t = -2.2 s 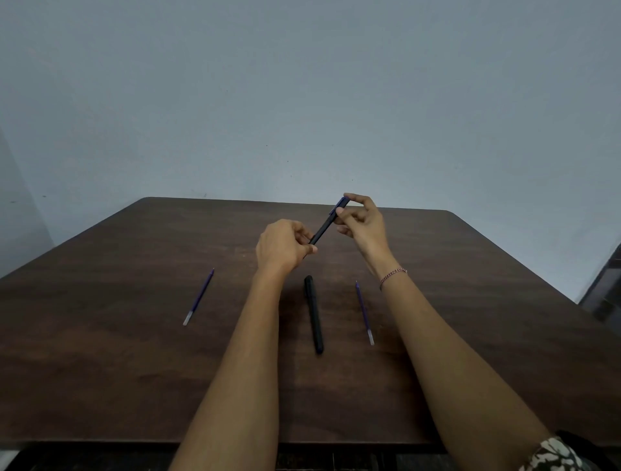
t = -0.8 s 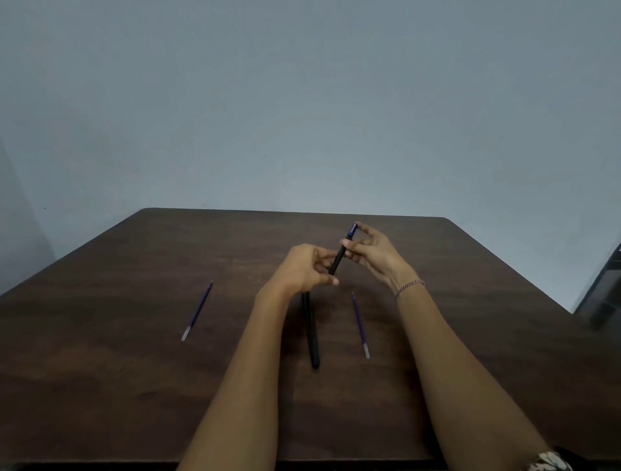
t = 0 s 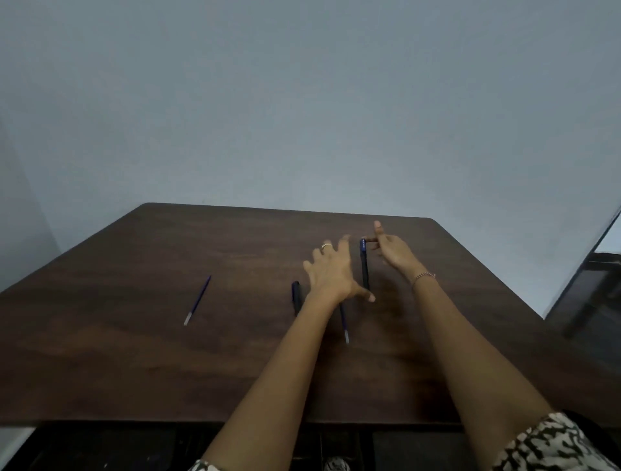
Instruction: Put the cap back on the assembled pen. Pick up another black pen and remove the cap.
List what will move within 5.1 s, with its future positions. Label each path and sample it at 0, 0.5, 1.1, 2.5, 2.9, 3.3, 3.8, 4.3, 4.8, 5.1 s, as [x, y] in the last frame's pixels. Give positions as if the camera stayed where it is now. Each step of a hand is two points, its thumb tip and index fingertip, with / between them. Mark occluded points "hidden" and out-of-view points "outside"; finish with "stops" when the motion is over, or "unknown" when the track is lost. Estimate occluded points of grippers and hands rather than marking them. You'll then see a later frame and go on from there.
black capped pen: [365, 265] [430, 295] [425, 302] [423, 308] stops
black pen barrel: [297, 306] [297, 306] [297, 306] [295, 316] [304, 291] [305, 270] [300, 265] [310, 264] [307, 263] [303, 263]
black pen cap: [296, 290] [296, 290] [296, 290] [299, 292] [299, 269] [295, 239] [301, 226] [302, 224] [297, 215] [288, 216]
left hand: [375, 297]/[346, 235] [451, 335]/[400, 255] [455, 345]/[402, 268] [307, 284]/[296, 277] [308, 262]/[296, 260] [301, 235]/[293, 236] [298, 223]/[315, 227] [305, 223]/[321, 226] [303, 215]/[307, 222] [294, 215]/[306, 216]
right hand: [376, 220]/[363, 240] [432, 250]/[424, 269] [423, 258]/[417, 274] [309, 262]/[310, 261] [314, 252]/[314, 252] [298, 248]/[295, 257] [297, 241]/[290, 251] [305, 234]/[304, 249] [302, 231]/[296, 242] [301, 244]/[287, 247]

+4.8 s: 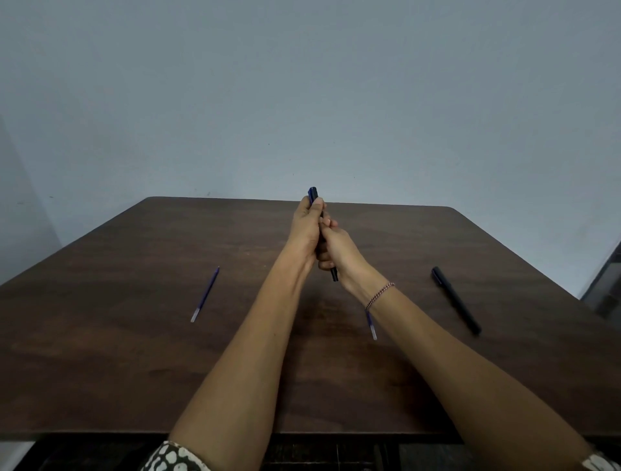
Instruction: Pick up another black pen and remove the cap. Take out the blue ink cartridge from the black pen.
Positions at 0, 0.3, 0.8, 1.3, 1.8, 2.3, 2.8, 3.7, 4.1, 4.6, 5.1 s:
black pen barrel: [328, 251] [323, 251] [337, 243] [335, 232] [320, 250] [324, 248] [324, 243] [325, 245] stops
black pen cap: [314, 198] [304, 200] [290, 220] [303, 264] stops
black and blue pen tip section: hidden hidden [324, 206] [322, 192] [313, 207] [319, 204] [317, 201] [322, 202] [320, 202] [319, 205] [315, 209]
left hand: [319, 200]/[324, 207] [309, 200]/[322, 201] [297, 220]/[296, 220] [312, 260]/[297, 255] [311, 205]/[323, 200] [322, 204]/[326, 204] [315, 201]/[324, 202] [311, 199]/[326, 200] [323, 202]/[323, 201] [317, 205]/[322, 198] [322, 207]/[315, 193]
right hand: [318, 218]/[312, 229] [317, 232]/[302, 236] [329, 230]/[319, 231] [327, 219]/[325, 224] [312, 237]/[310, 243] [312, 239]/[320, 237] [320, 231]/[313, 234] [318, 233]/[320, 235] [315, 234]/[318, 235] [316, 236]/[320, 237] [316, 240]/[317, 222]

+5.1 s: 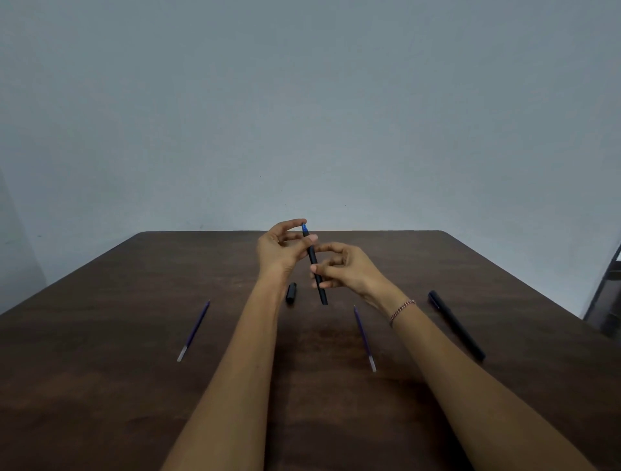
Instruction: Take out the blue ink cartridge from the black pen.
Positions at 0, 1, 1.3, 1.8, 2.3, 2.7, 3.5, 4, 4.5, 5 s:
black and blue pen tip section: [307, 236] [306, 234] [313, 232] [313, 233] [300, 231] [290, 226] [272, 248] [271, 295] stops
blue ink cartridge: hidden hidden hidden hidden hidden [303, 252] [318, 234] [316, 232] [316, 232] [308, 240]
left hand: [314, 234]/[306, 221] [313, 236]/[305, 230] [310, 230]/[316, 232] [313, 233]/[320, 233] [311, 229]/[303, 233] [292, 223]/[290, 226] [274, 242]/[265, 240] [275, 283]/[260, 284] [277, 249]/[267, 253] [312, 241]/[308, 242]

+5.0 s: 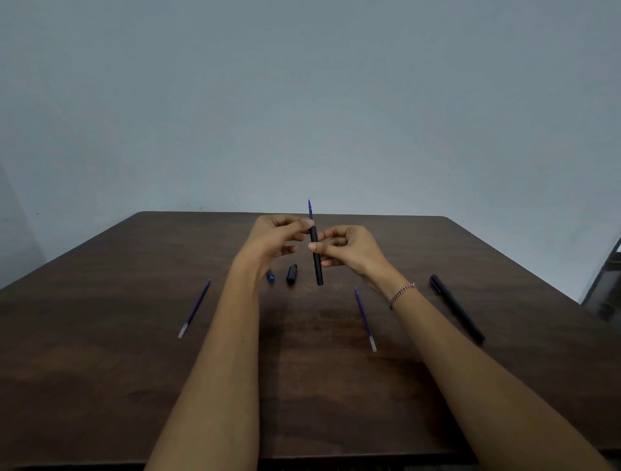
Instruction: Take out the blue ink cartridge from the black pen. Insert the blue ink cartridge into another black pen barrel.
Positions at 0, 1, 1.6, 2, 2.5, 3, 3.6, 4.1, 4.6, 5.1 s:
black pen barrel: [316, 255] [310, 276] [308, 260] [309, 256] [314, 247] [330, 232] [319, 241] [323, 250] [331, 259] [330, 259]
blue ink cartridge: [311, 219] [283, 219] [199, 258] [181, 303] stops
left hand: [314, 222]/[311, 223] [278, 207]/[275, 209] [206, 244]/[194, 242] [189, 286]/[181, 287] [232, 228]/[223, 235] [334, 247]/[331, 240] [326, 246]/[315, 240] [330, 256]/[318, 249] [338, 268]/[327, 259] [338, 266]/[327, 257]
right hand: [307, 246]/[314, 241] [299, 266]/[305, 260] [301, 250]/[306, 246] [304, 246]/[308, 243] [309, 238]/[316, 234] [326, 224]/[335, 224] [331, 238]/[347, 247] [353, 304]/[372, 306] [355, 298]/[368, 303] [356, 295]/[366, 302]

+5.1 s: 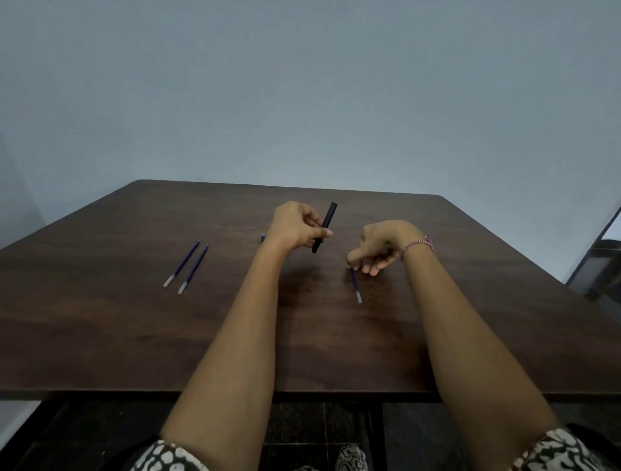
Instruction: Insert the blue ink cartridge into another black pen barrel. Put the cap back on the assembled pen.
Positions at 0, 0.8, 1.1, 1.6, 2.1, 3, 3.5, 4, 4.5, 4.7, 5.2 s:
black pen barrel: [324, 227] [324, 226] [323, 227] [319, 226] [317, 220] [313, 212] [258, 196] [251, 193] [292, 198] [305, 203] [306, 204]
black and blue pen tip section: [263, 238] [263, 238] [263, 238] [263, 238] [263, 238] [263, 238] [263, 238] [304, 204] [341, 174] [355, 171] [356, 160]
blue ink cartridge: [353, 278] [353, 261] [356, 211] [369, 180] [364, 183] [332, 193] [270, 168] [260, 163] [311, 174] [327, 181] [329, 182]
left hand: [332, 235]/[321, 226] [330, 233]/[320, 224] [329, 235]/[320, 225] [323, 236]/[316, 226] [319, 231]/[314, 222] [313, 221]/[310, 210] [257, 201]/[256, 197] [250, 196]/[248, 193] [289, 202]/[289, 197] [300, 207]/[301, 202] [301, 207]/[302, 201]
right hand: [348, 263]/[356, 269] [344, 242]/[354, 253] [360, 200]/[361, 205] [377, 174]/[377, 176] [372, 178]/[371, 179] [341, 180]/[335, 183] [307, 203]/[305, 199] [265, 226]/[263, 228] [346, 171]/[353, 170] [363, 170]/[366, 166] [364, 157]/[370, 155]

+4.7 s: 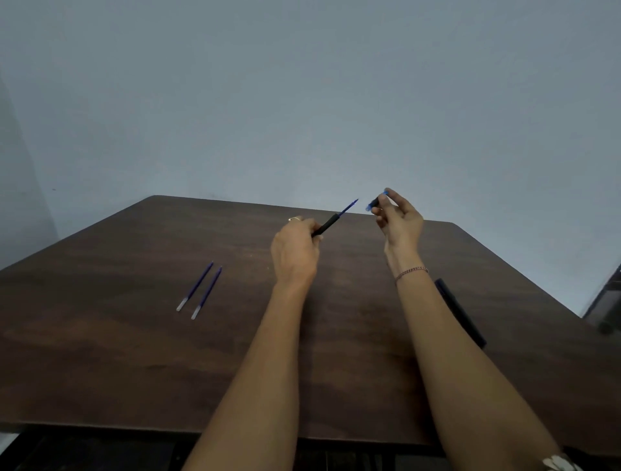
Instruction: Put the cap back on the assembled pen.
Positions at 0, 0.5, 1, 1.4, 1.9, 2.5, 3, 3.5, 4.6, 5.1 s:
black and blue pen tip section: [376, 201] [379, 192] [374, 193] [369, 194] [378, 194] [371, 197] [370, 200] [353, 209] [347, 206] [345, 205]
right hand: [381, 198]/[384, 194] [383, 186]/[389, 184] [377, 187]/[384, 183] [372, 191]/[379, 187] [383, 189]/[388, 185] [375, 191]/[380, 186] [372, 194]/[377, 190] [355, 204]/[357, 197] [346, 207]/[345, 201] [350, 205]/[347, 192]

